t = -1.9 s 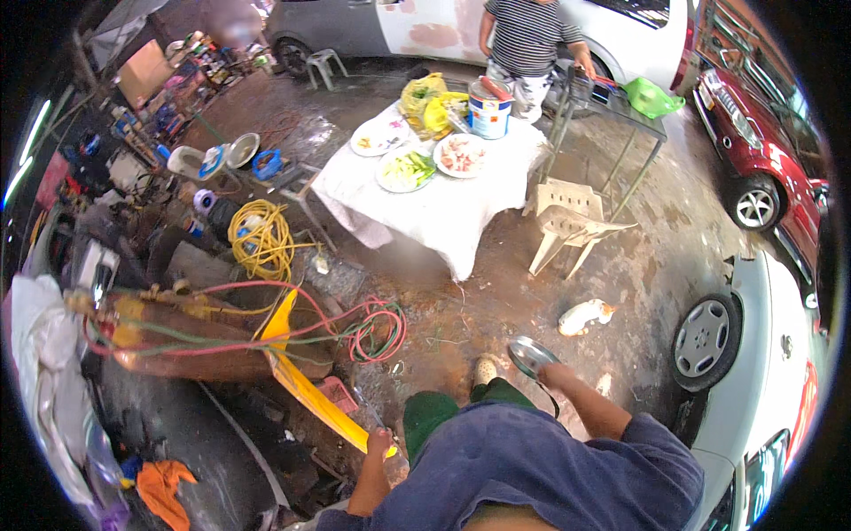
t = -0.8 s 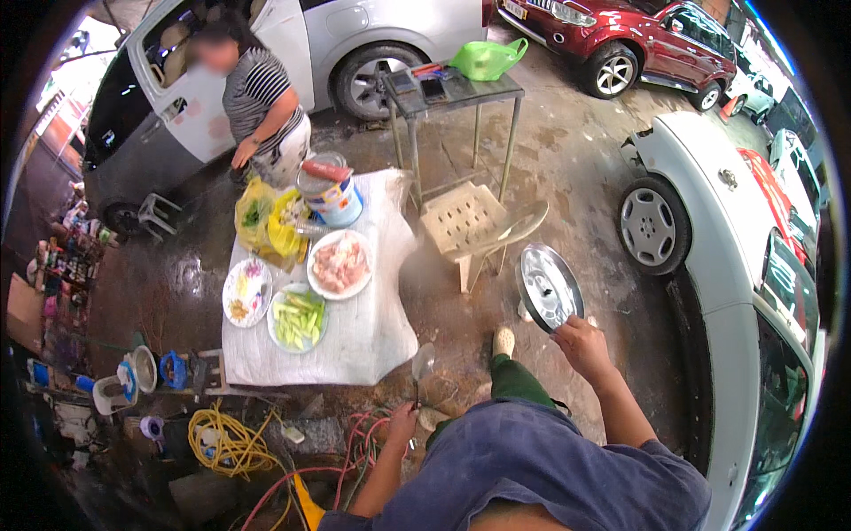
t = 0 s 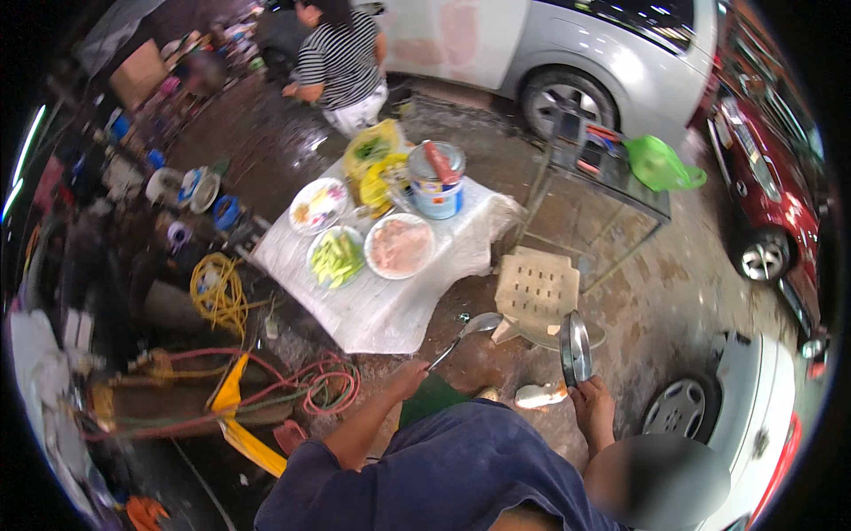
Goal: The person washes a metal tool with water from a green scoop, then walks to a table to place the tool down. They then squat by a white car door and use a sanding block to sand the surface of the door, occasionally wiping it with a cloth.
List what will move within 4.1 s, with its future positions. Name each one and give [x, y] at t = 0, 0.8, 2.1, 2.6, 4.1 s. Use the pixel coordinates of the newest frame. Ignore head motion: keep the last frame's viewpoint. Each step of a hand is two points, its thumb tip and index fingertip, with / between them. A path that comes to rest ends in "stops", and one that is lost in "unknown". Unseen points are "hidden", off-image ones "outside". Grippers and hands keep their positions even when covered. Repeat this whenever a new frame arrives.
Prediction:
metal ladle: [455, 342] [313, 380] [239, 358] [325, 199] [346, 184]
round metal pot lid: [574, 350] [358, 353] [251, 318] [348, 191] [376, 176]
left hand: [426, 375]/[427, 371] [335, 414]/[339, 410] [246, 377]/[252, 375] [313, 229]/[316, 219] [386, 229]/[385, 210]
right hand: [573, 392]/[579, 392] [388, 383]/[393, 377] [275, 352]/[276, 351] [349, 230]/[351, 229] [408, 350]/[414, 343]

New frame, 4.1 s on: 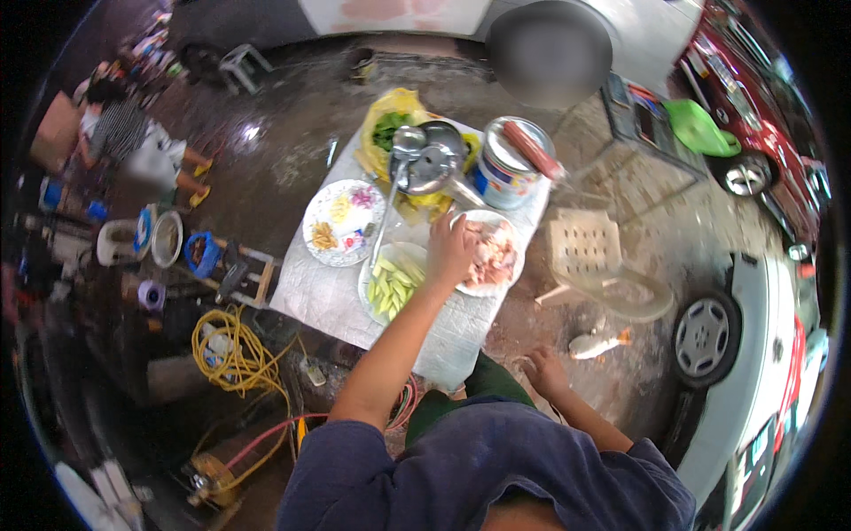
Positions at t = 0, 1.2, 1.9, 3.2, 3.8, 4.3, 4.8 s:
left hand: [472, 241]/[464, 216] [584, 381]/[575, 379] [635, 365]/[626, 359] [690, 288]/[687, 292] [688, 227]/[685, 231] [699, 226]/[691, 224] [726, 177]/[723, 174]
right hand: [525, 367]/[528, 357] [608, 467]/[593, 461] [642, 444]/[631, 446] [731, 271]/[729, 274] [723, 254]/[721, 256] [705, 194]/[705, 196] [715, 188]/[715, 187]

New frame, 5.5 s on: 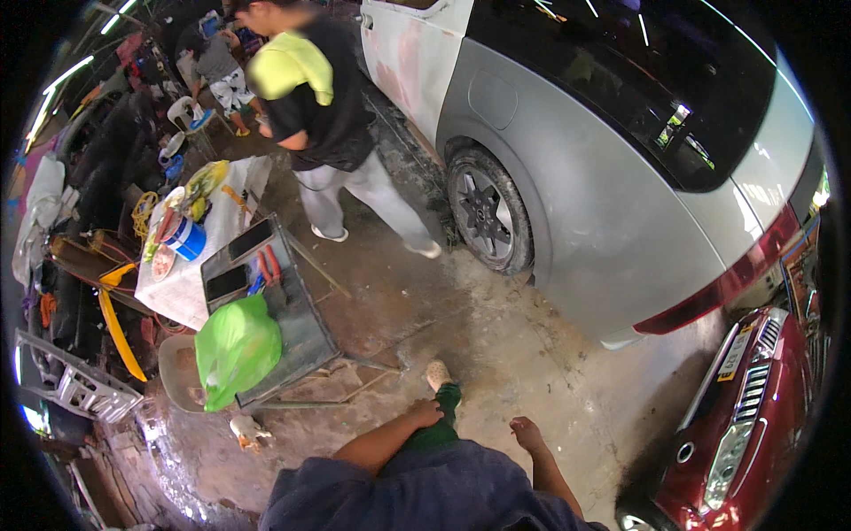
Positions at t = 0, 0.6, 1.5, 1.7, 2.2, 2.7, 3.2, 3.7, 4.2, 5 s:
left hand: [442, 415]/[438, 408] [436, 330]/[431, 327] [385, 245]/[385, 255] [366, 228]/[364, 233] [327, 211]/[328, 215] [314, 174]/[315, 184] [328, 132]/[327, 141] [328, 105]/[329, 112] [310, 107]/[312, 113] [297, 115]/[297, 121]
right hand: [509, 423]/[512, 421] [499, 337]/[502, 338] [429, 165]/[431, 172] [435, 169]/[438, 174] [442, 192]/[439, 193] [397, 144]/[392, 145] [378, 120]/[383, 124] [376, 115]/[383, 118] [341, 95]/[346, 98] [335, 91]/[337, 93]

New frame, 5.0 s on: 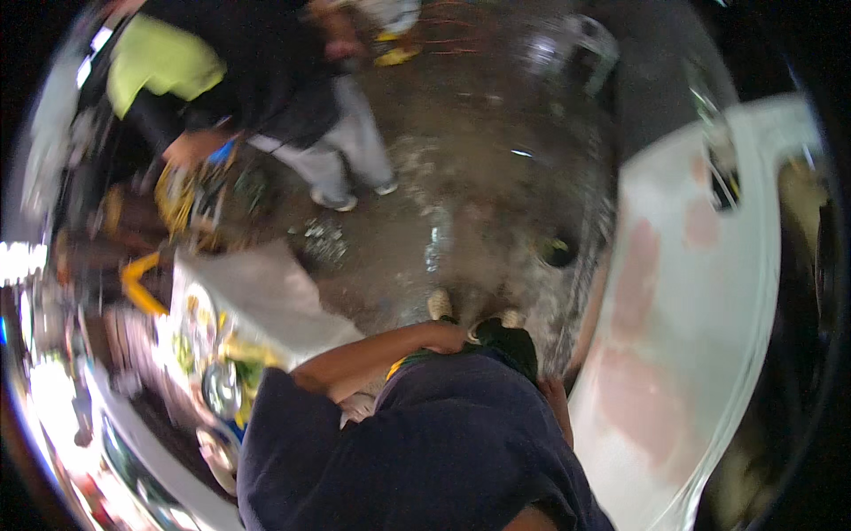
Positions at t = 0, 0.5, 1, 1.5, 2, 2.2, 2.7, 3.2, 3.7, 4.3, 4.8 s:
small yellow-green cloth: [560, 251] [560, 251] [560, 251] [543, 249] [539, 234] [540, 244] [544, 254] hidden hidden [561, 244] [561, 244]
left hand: [450, 354]/[446, 352] [482, 361]/[474, 366] [539, 311]/[534, 313] [553, 232]/[552, 237] [546, 228]/[542, 235] [542, 228]/[537, 235] [545, 238]/[543, 242] [578, 235]/[574, 235] [651, 190]/[644, 181] [652, 228]/[645, 212] [650, 270]/[647, 248]
right hand: [539, 378]/[536, 385] [548, 376]/[544, 374] [562, 310]/[563, 308] [559, 241]/[556, 243] [554, 236]/[551, 238] [548, 233]/[546, 236] [550, 249]/[550, 250] [558, 263]/[560, 259] [552, 255]/[556, 254] stops

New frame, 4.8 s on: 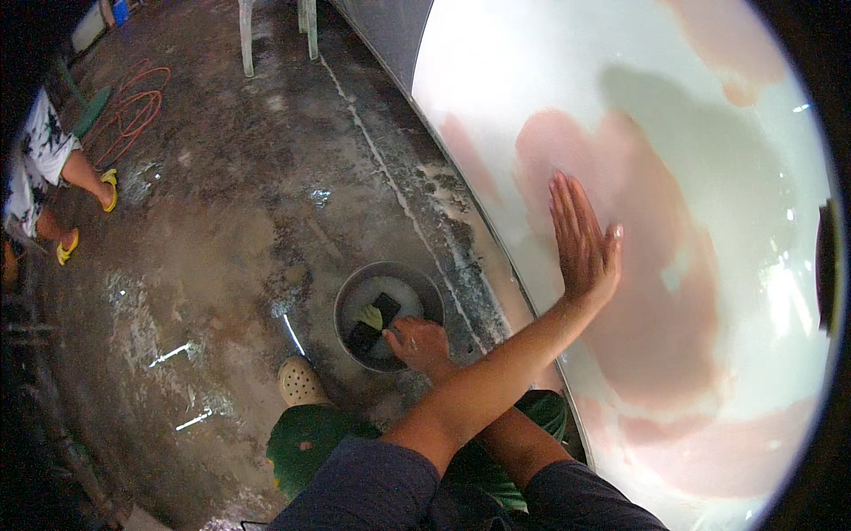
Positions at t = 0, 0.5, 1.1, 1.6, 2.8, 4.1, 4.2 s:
black sanding block: [374, 323] [374, 323] [374, 323] [374, 323] [374, 323] [398, 322] [395, 323]
small yellow-green cloth: [370, 316] [370, 316] [370, 316] [370, 316] [370, 316] [391, 326] [391, 326]
left hand: [620, 222]/[568, 177] [655, 210]/[648, 111] [584, 216]/[573, 142] [564, 236]/[536, 182] [686, 237]/[674, 143] [390, 313]/[385, 309] [382, 313]/[377, 308]
right hand: [387, 335]/[398, 330] [383, 338]/[393, 323] [391, 341]/[397, 317] [403, 334]/[401, 329] [398, 332]/[395, 333] [402, 344]/[409, 344] [400, 343]/[407, 343]

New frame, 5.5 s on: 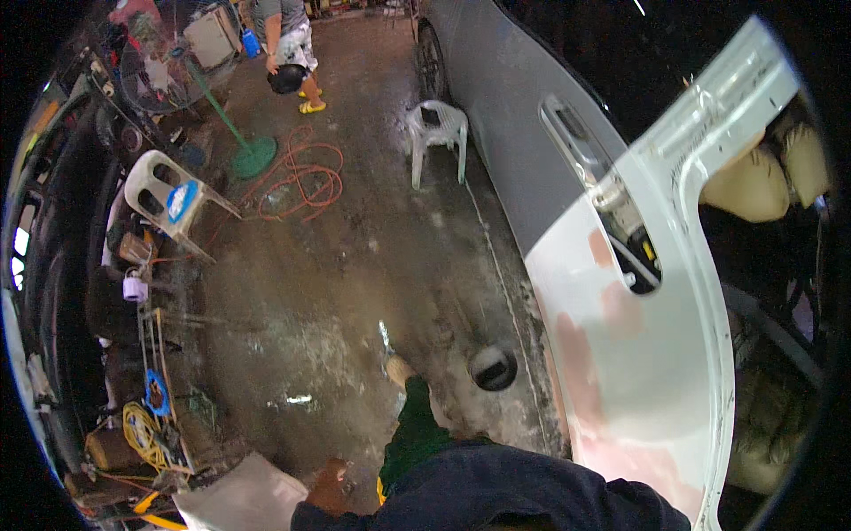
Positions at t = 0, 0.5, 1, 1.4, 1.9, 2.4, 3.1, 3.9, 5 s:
dark sandpaper sheet: [429, 115] [429, 115] [429, 115] [429, 115] [423, 124] [409, 110] [365, 151] [459, 333] outside
folded sandpaper piece: hidden hidden hidden hidden hidden hidden hidden [480, 313] outside
left hand: [347, 459]/[345, 459] [324, 340]/[327, 342] [332, 331]/[336, 335] [353, 294]/[356, 307] [354, 286]/[362, 297] [363, 258]/[359, 266] [351, 187]/[363, 169] [462, 322]/[464, 318] [516, 502]/[517, 499]
right hand: [540, 465]/[543, 464] [505, 349]/[509, 349] [444, 189]/[452, 195] [429, 129]/[436, 126] [425, 133]/[433, 131] [409, 121]/[414, 123] [373, 171]/[374, 180] [457, 346]/[487, 332] outside

